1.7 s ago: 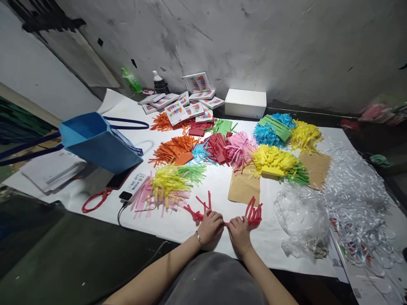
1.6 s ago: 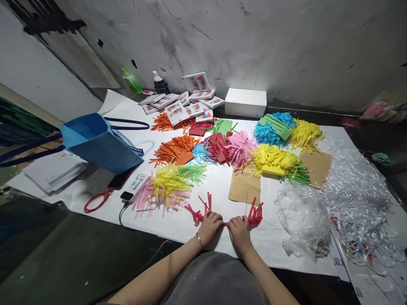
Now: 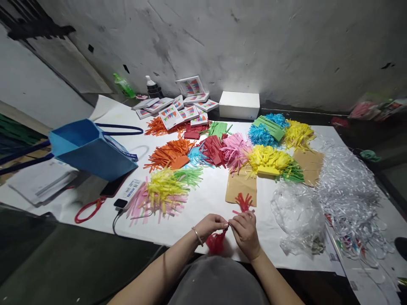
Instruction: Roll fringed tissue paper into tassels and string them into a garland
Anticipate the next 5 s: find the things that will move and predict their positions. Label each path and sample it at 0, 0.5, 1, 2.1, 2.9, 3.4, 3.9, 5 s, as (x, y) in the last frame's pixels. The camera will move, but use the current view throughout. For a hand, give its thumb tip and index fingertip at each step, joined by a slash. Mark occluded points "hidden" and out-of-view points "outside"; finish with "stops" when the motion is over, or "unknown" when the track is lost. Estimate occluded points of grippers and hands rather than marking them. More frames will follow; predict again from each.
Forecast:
red tissue paper tassel: (227, 226) (232, 228) (247, 242) (257, 235) (230, 251) (230, 247) (228, 247) (223, 226)
left hand: (230, 224)/(228, 228) (248, 218)/(245, 221) (279, 213)/(279, 215) (276, 220)/(271, 218) (222, 238)/(222, 237) (216, 236)/(222, 235) (213, 238)/(218, 233) (201, 241)/(205, 242)
right hand: (233, 224)/(228, 223) (249, 224)/(244, 214) (278, 240)/(272, 244) (278, 224)/(273, 230) (224, 239)/(221, 247) (221, 237)/(220, 246) (216, 239)/(216, 246) (209, 240)/(208, 246)

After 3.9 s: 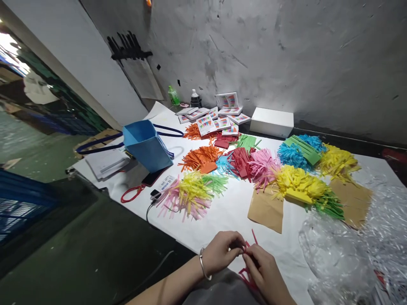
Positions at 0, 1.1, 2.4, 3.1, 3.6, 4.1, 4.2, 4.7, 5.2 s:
red tissue paper tassel: (249, 268) (244, 243) (184, 188) stops
red fringed tissue sheet: hidden hidden hidden (240, 161) (243, 164) (257, 169) (257, 169) (258, 170) (260, 174)
left hand: (241, 253)/(247, 249) (227, 252)/(232, 255) (232, 201)/(229, 198) (227, 183)/(226, 185) (242, 170)/(244, 170) (244, 166)/(245, 166) (245, 166)/(246, 167) (247, 171)/(247, 173) (252, 175)/(252, 173)
right hand: (245, 255)/(243, 262) (237, 254)/(235, 260) (289, 215)/(285, 214) (242, 173)/(240, 175) (252, 172)/(251, 172) (272, 173)/(271, 173) (272, 173)/(271, 173) (269, 177)/(269, 176) (265, 179)/(264, 180)

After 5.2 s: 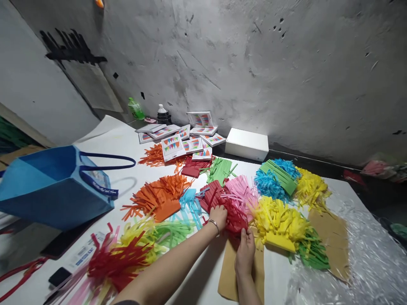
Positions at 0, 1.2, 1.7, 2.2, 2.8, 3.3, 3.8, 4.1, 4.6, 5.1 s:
red fringed tissue sheet: (237, 220) (246, 228) hidden hidden outside outside outside outside outside outside
stack of red fringed tissue paper: (214, 198) (219, 205) (208, 173) (219, 195) stops
left hand: (228, 220)/(228, 214) (211, 194)/(210, 195) (201, 168)/(203, 167) (220, 237)/(217, 218) outside outside outside outside outside outside
right hand: (244, 229)/(242, 227) (251, 234)/(247, 239) unknown

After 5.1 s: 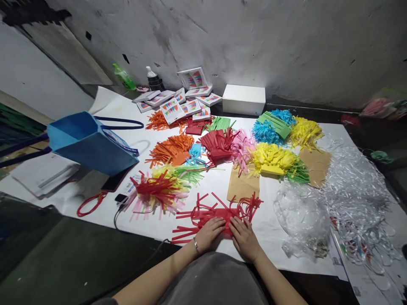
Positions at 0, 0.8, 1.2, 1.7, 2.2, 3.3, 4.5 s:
left hand: (219, 234)/(227, 229) (218, 216)/(217, 221) (218, 214)/(217, 218) (219, 209)/(216, 214) (222, 219)/(223, 219) (219, 215)/(219, 210) (219, 220)/(220, 221)
right hand: (232, 236)/(229, 224) (237, 221)/(235, 221) (259, 213)/(264, 206) (238, 211)/(235, 210) (232, 214)/(232, 206) (228, 219)/(226, 220) (226, 222)/(225, 222)

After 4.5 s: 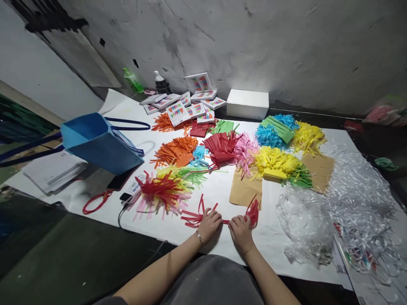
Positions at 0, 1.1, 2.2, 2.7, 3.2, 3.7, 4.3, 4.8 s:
red fringed tissue sheet: (226, 222) (229, 224) (230, 223) (251, 237) (283, 246) (290, 252) (263, 233) (223, 245)
left hand: (221, 221)/(223, 222) (226, 223)/(225, 224) (233, 221)/(228, 226) (260, 220)/(255, 221) (293, 220)/(290, 223) (296, 220)/(298, 218) (260, 221)/(256, 220) (222, 227)/(221, 226)
right hand: (228, 224)/(228, 224) (233, 226)/(231, 227) (232, 222)/(232, 224) (259, 223)/(255, 217) (293, 241)/(287, 247) (302, 250)/(294, 253) (264, 227)/(258, 232) (226, 228)/(223, 238)

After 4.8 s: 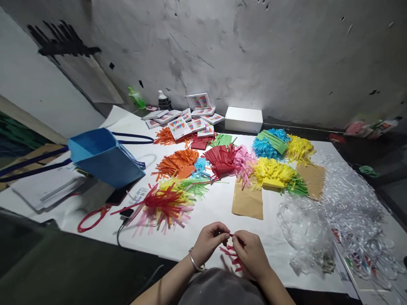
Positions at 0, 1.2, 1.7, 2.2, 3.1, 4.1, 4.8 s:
red fringed tissue sheet: (232, 252) (193, 229) (176, 210) stops
light blue fringed tissue sheet: (200, 166) (200, 166) (203, 169) (204, 167) (219, 216) (224, 222) (233, 230)
left hand: (231, 235)/(228, 234) (173, 208)/(178, 210) (206, 161)/(203, 158) (202, 165)/(203, 167) (230, 221)/(223, 225) (232, 233)/(231, 237) (230, 224)/(227, 216)
right hand: (234, 236)/(232, 246) (205, 229)/(204, 218) unknown

